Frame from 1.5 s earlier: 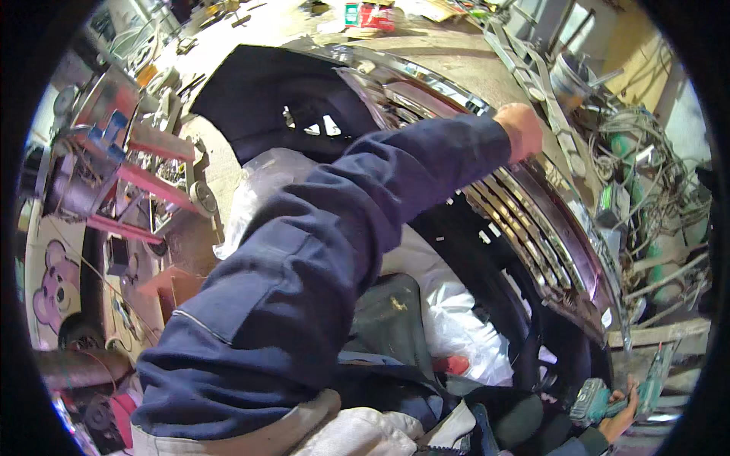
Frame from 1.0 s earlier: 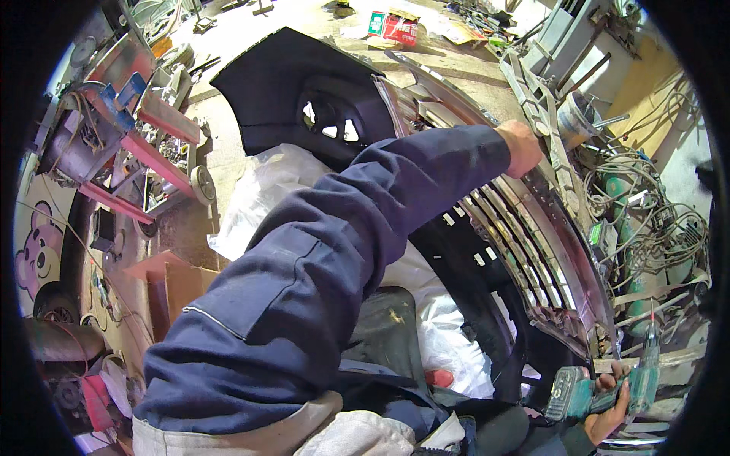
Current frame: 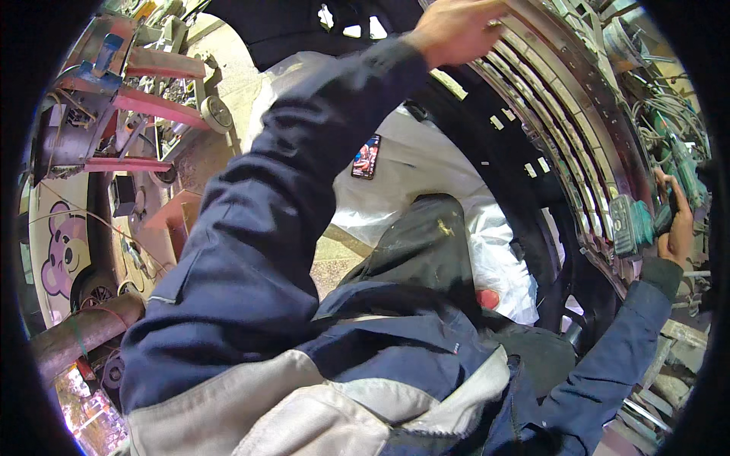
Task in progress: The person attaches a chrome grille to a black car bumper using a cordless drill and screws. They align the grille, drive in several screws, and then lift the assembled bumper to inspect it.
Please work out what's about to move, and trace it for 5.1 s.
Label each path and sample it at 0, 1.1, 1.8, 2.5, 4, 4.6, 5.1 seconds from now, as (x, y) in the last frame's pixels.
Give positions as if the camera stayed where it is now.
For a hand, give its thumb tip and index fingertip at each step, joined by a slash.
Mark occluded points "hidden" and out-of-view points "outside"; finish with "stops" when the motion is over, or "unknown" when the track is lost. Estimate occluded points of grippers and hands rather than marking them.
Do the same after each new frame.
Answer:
black car bumper with chrome grille: (519, 120) (510, 103) stops
teal cordless drill: (659, 211) (658, 218) (656, 213) (653, 200) (651, 198) (646, 199) (645, 219)
left hand: (504, 44)/(512, 20) (408, 170)/(406, 164) (412, 168)/(405, 163) (319, 244)/(324, 245) (241, 252)/(231, 244) (252, 116)/(255, 117) (372, 174)/(349, 173)
right hand: (675, 187)/(664, 170) (673, 197)/(664, 176) (670, 204)/(666, 179) (664, 184)/(655, 167) (669, 192)/(664, 172) (661, 197)/(656, 176) (658, 216)/(660, 200)

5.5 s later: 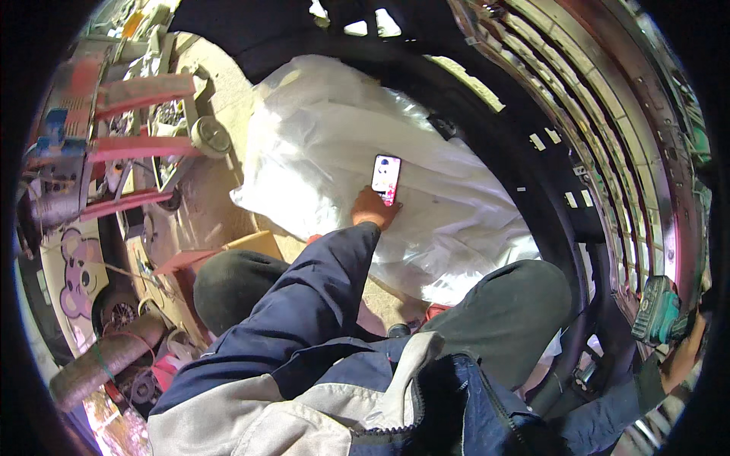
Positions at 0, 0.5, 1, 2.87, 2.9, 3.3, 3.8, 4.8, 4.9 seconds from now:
black car bumper with chrome grille: (553, 120) (553, 120) (553, 120) (553, 120) (553, 120) (525, 110) (519, 113) (521, 119) (516, 129)
teal cordless drill: (675, 313) (674, 316) (672, 325) (641, 349) (640, 349) (656, 341) (657, 343) (439, 254) (440, 255)
smartphone with lit screen: (386, 179) (415, 168) (480, 144) (479, 133) stops
left hand: (399, 206)/(370, 196) (423, 200)/(394, 188) (474, 170)/(458, 141) outside outside outside outside outside outside
right hand: (691, 327)/(700, 304) (689, 327)/(699, 306) (684, 324)/(689, 306) (669, 346)/(672, 333) (671, 342)/(673, 330) (677, 327)/(675, 322) (677, 343)/(684, 334) (461, 243)/(454, 244) (458, 244)/(451, 245)

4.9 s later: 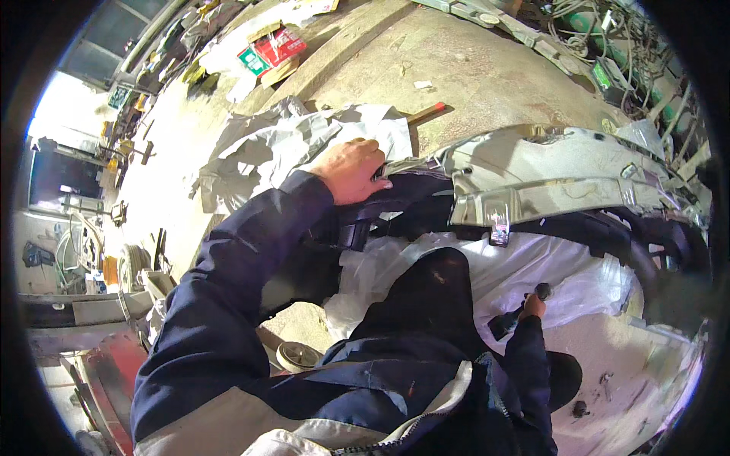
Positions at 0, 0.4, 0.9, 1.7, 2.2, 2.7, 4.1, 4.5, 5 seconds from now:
black car bumper with chrome grille: (513, 194) (525, 216) (533, 254) (533, 268) (528, 263) (533, 255) (550, 248) (544, 243) (532, 240)
left hand: (388, 186)/(373, 166) (389, 204)/(373, 184) (372, 243)/(366, 236) (383, 272)/(367, 247) (380, 267)/(369, 242) (383, 271)/(373, 233) (383, 274)/(371, 234) (379, 266)/(370, 231) (374, 215)/(355, 204)
right hand: (530, 291)/(526, 295) (489, 266)/(492, 255) (398, 229)/(393, 245) (394, 253)/(380, 254) (397, 260)/(383, 258) (396, 246)/(393, 246) (424, 254)/(411, 260) (410, 223)/(399, 231) (422, 242)/(419, 246)

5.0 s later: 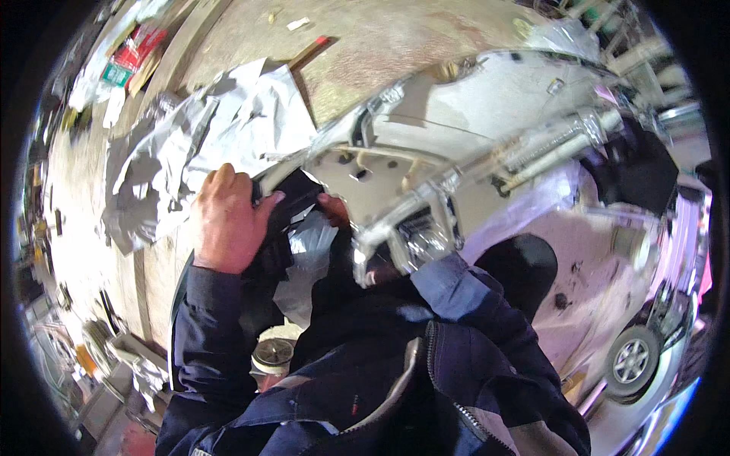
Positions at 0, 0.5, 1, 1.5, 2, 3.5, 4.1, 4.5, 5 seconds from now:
black car bumper with chrome grille: (468, 160) (467, 115) (449, 109) (431, 121) (437, 131) (449, 152) stops
teal cordless drill: hidden (458, 191) (458, 191) (449, 199) (469, 205) (346, 252) (346, 252) (357, 252) (367, 245)
small metal screw: hidden hidden hidden hidden hidden (259, 162) (262, 160) (269, 163) (290, 158)
left hand: (272, 197)/(245, 194) (255, 176)/(228, 169) (245, 184)/(223, 161) (269, 177)/(237, 167) (269, 170)/(244, 165) (253, 147)/(266, 144) (253, 149)/(269, 147) (262, 157)/(277, 150) (236, 134)/(238, 131)
right hand: (342, 199)/(341, 203) (419, 190)/(432, 176) (412, 172)/(429, 151) (441, 196)/(450, 192) (463, 193)/(465, 200) (337, 266)/(340, 243) (336, 267)/(342, 244) (344, 261)/(348, 237) (355, 261)/(358, 240)

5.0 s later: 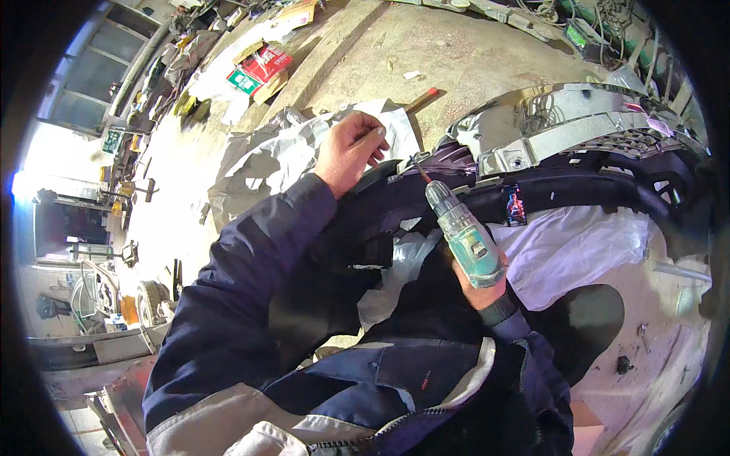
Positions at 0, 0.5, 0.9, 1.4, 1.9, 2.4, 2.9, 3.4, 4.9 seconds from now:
teal cordless drill: (468, 237) (452, 246) (439, 241) (434, 238) (429, 237) (419, 240) (415, 242) (413, 245) (405, 249)
small metal screw: (415, 163) (403, 180) (395, 176) (394, 172) (393, 171) (392, 170) (391, 171) (391, 171) hidden
left hand: (382, 131)/(381, 133) (389, 178)/(376, 164) (385, 175)/(371, 163) (384, 173)/(372, 165) (385, 174)/(372, 164) (384, 173)/(371, 165) (382, 173)/(369, 164) stops
right hand: (453, 260)/(459, 239) (448, 266)/(456, 242) (438, 260)/(446, 237) (434, 256)/(441, 233) (429, 259)/(438, 231) (419, 264)/(432, 238) (418, 262)/(430, 238) (422, 260)/(430, 236) (423, 252)/(425, 242)

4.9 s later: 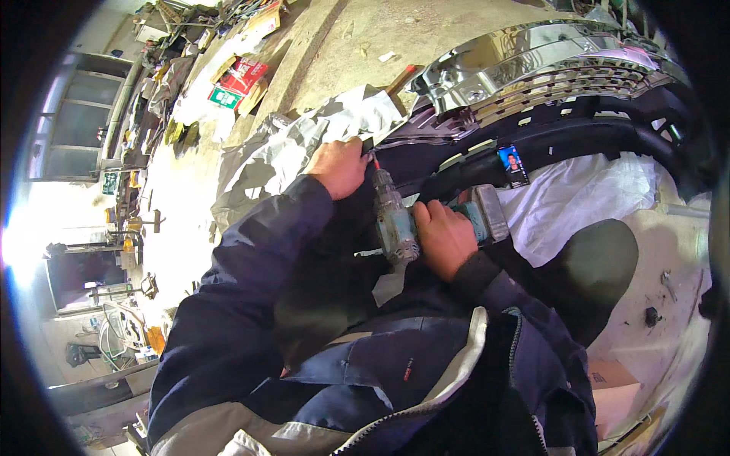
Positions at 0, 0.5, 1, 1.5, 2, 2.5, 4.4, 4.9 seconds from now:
black car bumper with chrome grille: (502, 116) (511, 109) (513, 107) (509, 106) (514, 106) (510, 105) (450, 126) (495, 134)
teal cordless drill: (401, 226) (468, 203) (550, 196) (542, 216) (546, 220) (562, 228) hidden hidden
left hand: (365, 158)/(353, 153) (377, 149)/(358, 142) (369, 129)/(354, 123) (367, 127)/(358, 123) (379, 132)/(353, 129) (378, 137)/(360, 131) (396, 211)/(387, 182) (393, 197)/(385, 176)
right hand: (422, 226)/(422, 215) (471, 227)/(484, 201) (540, 196)/(550, 199) (535, 221)/(543, 223) (540, 218)/(546, 221) (561, 218)/(567, 225) (673, 140)/(672, 127) (666, 141)/(660, 129)

